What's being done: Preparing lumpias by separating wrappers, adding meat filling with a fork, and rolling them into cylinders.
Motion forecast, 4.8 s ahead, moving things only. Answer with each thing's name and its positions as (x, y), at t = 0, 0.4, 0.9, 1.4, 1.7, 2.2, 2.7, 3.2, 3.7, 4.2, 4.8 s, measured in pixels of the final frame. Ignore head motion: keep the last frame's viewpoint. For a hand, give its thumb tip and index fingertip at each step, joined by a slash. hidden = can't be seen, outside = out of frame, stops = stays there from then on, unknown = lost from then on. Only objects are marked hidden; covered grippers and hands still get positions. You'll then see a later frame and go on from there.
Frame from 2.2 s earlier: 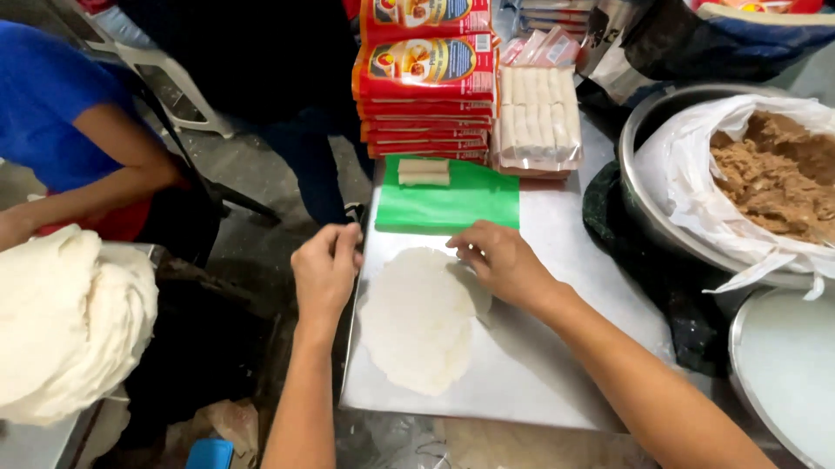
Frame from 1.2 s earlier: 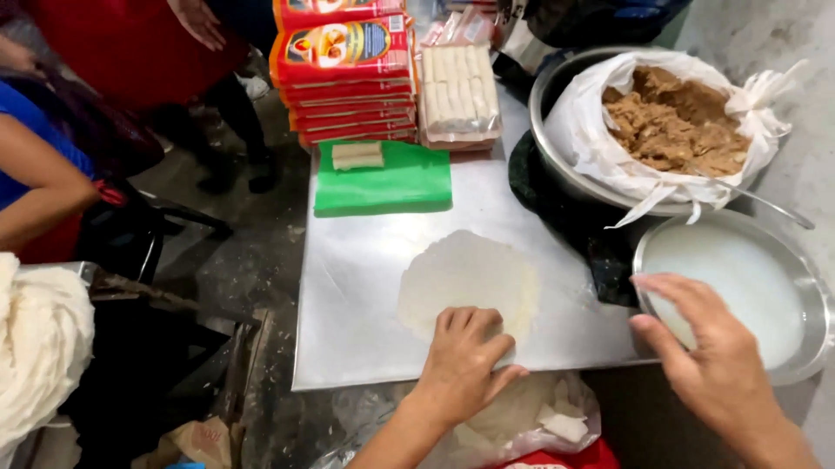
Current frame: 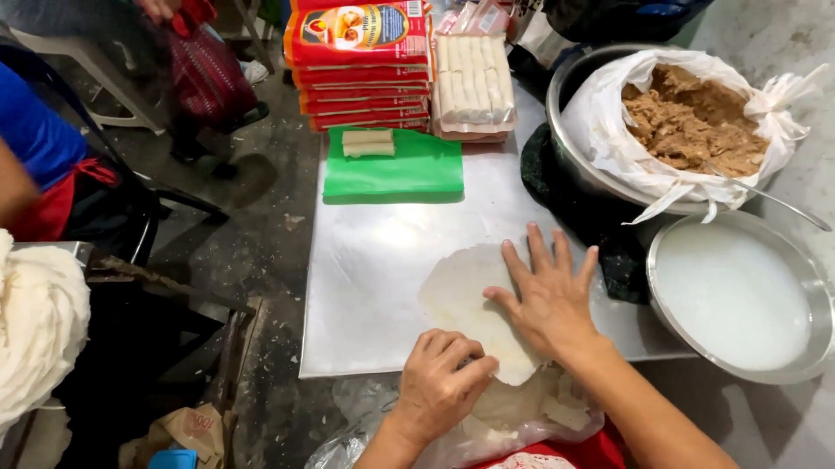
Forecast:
thin lumpia wrapper (single roll): (483, 306) (485, 308) (497, 309) (496, 308) (496, 310) (499, 304) (496, 302) (495, 305) stops
metal fork: (775, 199) (775, 199) (757, 133) (747, 117) (740, 133) (614, 253) (586, 324) (559, 330) (544, 336) (537, 311) (602, 228)
portion of brown meat filling: hidden hidden hidden hidden (712, 142) (561, 249) (497, 330) (491, 326) (487, 328) (492, 332) (493, 332)
right hand: (487, 290)/(506, 244) (509, 324)/(521, 301) outside/(803, 141) (795, 114)/(779, 134) (758, 140)/(756, 138) (672, 273)/(629, 255) (636, 337)/(598, 326) (612, 342)/(568, 329) (598, 346)/(559, 336) (591, 334)/(551, 316) (664, 262)/(622, 234)

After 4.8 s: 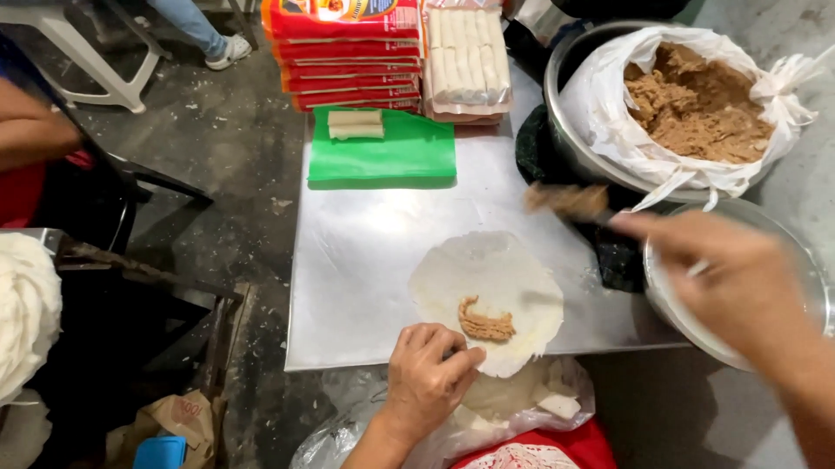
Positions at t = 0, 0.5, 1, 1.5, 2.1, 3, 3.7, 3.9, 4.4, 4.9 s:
thin lumpia wrapper (single roll): (487, 300) (494, 284) (486, 275) (487, 282) (491, 276) (482, 273) (483, 266) stops
metal fork: (603, 215) (711, 141) (765, 175) stops
portion of brown meat filling: (485, 323) (502, 317) hidden hidden hidden hidden hidden hidden hidden hidden
left hand: (473, 350)/(475, 357) (487, 317)/(484, 315) (489, 305)/(497, 285) (485, 311)/(481, 314) (487, 299)/(506, 294) (458, 293)/(475, 293) (471, 272)/(469, 279) (472, 283)/(468, 285) (464, 255)/(465, 263) (460, 267)/(463, 230)
right hand: (664, 251)/(622, 221) (700, 139)/(697, 132) (496, 312)/(497, 302) (498, 314)/(494, 314) (550, 303)/(542, 298) (496, 294)/(476, 295) (488, 289)/(490, 285) (485, 278)/(489, 282) (493, 268)/(490, 266) (495, 262)/(495, 265)

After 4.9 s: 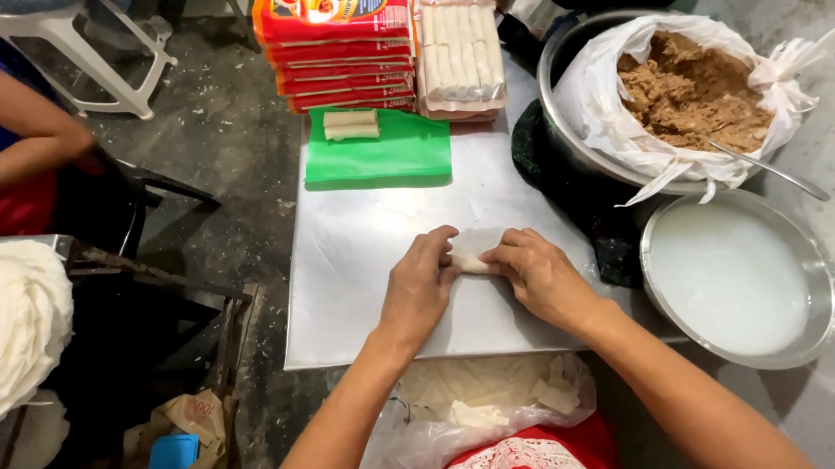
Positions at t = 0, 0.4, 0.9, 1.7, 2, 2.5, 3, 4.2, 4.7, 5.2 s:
thin lumpia wrapper (single roll): (475, 261) (480, 260) (482, 253) (477, 232) (483, 289) (458, 291) (468, 265) (462, 301) (416, 250) (342, 134)
left hand: (451, 268)/(453, 231) (460, 266)/(463, 260) (457, 251)/(458, 251) (464, 237)/(457, 227) (469, 287)/(470, 276) (444, 305)/(441, 264) (431, 300)/(412, 261) (464, 310)/(437, 267) (418, 266)/(401, 230) (328, 148)/(325, 129)
right hand: (486, 262)/(486, 265) (489, 256)/(488, 259) (493, 249)/(493, 253) (490, 241)/(484, 221) (504, 285)/(492, 279) (456, 299)/(449, 257) (472, 275)/(463, 251) (480, 292)/(470, 281) (440, 254)/(431, 241) (370, 146)/(365, 128)

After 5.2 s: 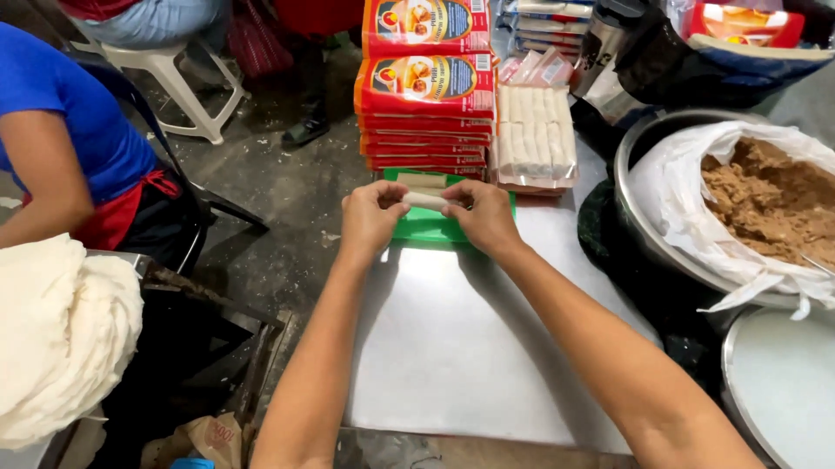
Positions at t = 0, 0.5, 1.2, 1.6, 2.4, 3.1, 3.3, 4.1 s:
clear plastic bag of wrappers: (496, 456) (496, 456) (496, 456) (496, 456) (496, 456) (496, 456) (496, 456) outside
left hand: (406, 209)/(407, 191) (397, 209)/(398, 191) (396, 201)/(403, 194) (394, 204)/(402, 204) (398, 204)/(404, 201) (456, 227)/(431, 168) (532, 450)/(542, 444) outside
right hand: (445, 211)/(444, 194) (443, 209)/(439, 192) (444, 204)/(438, 192) (448, 208)/(437, 196) (457, 214)/(440, 203) outside outside outside

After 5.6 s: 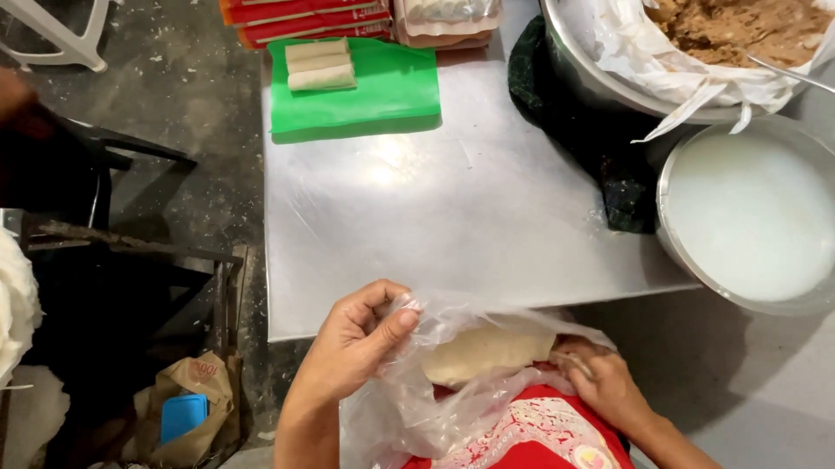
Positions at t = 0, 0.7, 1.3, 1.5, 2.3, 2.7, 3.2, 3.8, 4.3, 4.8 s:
clear plastic bag of wrappers: (470, 371) (485, 366) (495, 373) (499, 373) (511, 367) (505, 358) (496, 359) (494, 381) (426, 401) (508, 401)
stack of round lumpia wrappers: (485, 349) (485, 349) (485, 349) (485, 349) (485, 349) (485, 349) (504, 338) (498, 381) (422, 260) (423, 262)
folded wrapper scraps: (566, 360) (596, 347) hidden hidden hidden hidden hidden hidden hidden hidden
left hand: (414, 312)/(414, 318) (422, 316)/(421, 320) (440, 328)/(441, 327) (441, 327)/(442, 326) (429, 331)/(436, 326) (429, 341)/(443, 335) (415, 335)/(428, 328) (432, 335)/(449, 339) (503, 395)/(509, 355) (483, 369)/(486, 299)
right hand: (563, 364)/(549, 354) (582, 348)/(574, 330) (649, 342)/(640, 371) (659, 354)/(644, 387) (648, 384)/(651, 392) (470, 395)/(450, 406) (431, 370)/(428, 343) (530, 387)/(535, 401) (518, 327)/(459, 305) (579, 258)/(551, 241)

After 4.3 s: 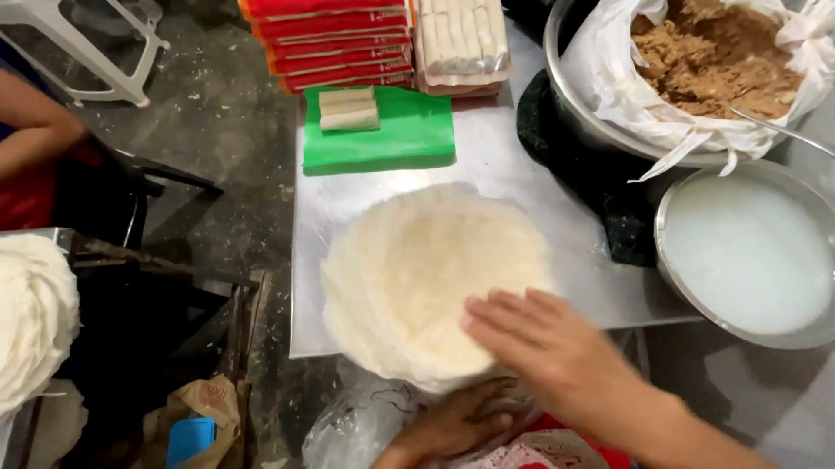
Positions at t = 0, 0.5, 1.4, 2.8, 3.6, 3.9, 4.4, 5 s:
clear plastic bag of wrappers: (437, 419) (510, 403) stops
stack of round lumpia wrappers: (437, 284) (437, 288) (443, 253) (380, 271) (382, 269) (371, 269) stops
ragged strip of wrapper: hidden (538, 268) (527, 264) (489, 262) (504, 265) (547, 235) (514, 280) hidden
left hand: (510, 420)/(516, 383) (491, 393)/(493, 325) (368, 256)/(408, 227) (467, 315)/(456, 295) (440, 298)/(441, 297) (433, 319)/(427, 313) (480, 257)/(481, 255) (374, 301)/(373, 271)
right hand: (522, 350)/(469, 327) (577, 288)/(551, 273) (515, 233)/(504, 225) (488, 254)/(483, 254) (489, 230)/(486, 235) (549, 209)/(540, 202) (538, 286)/(518, 250) (693, 447)/(666, 421)

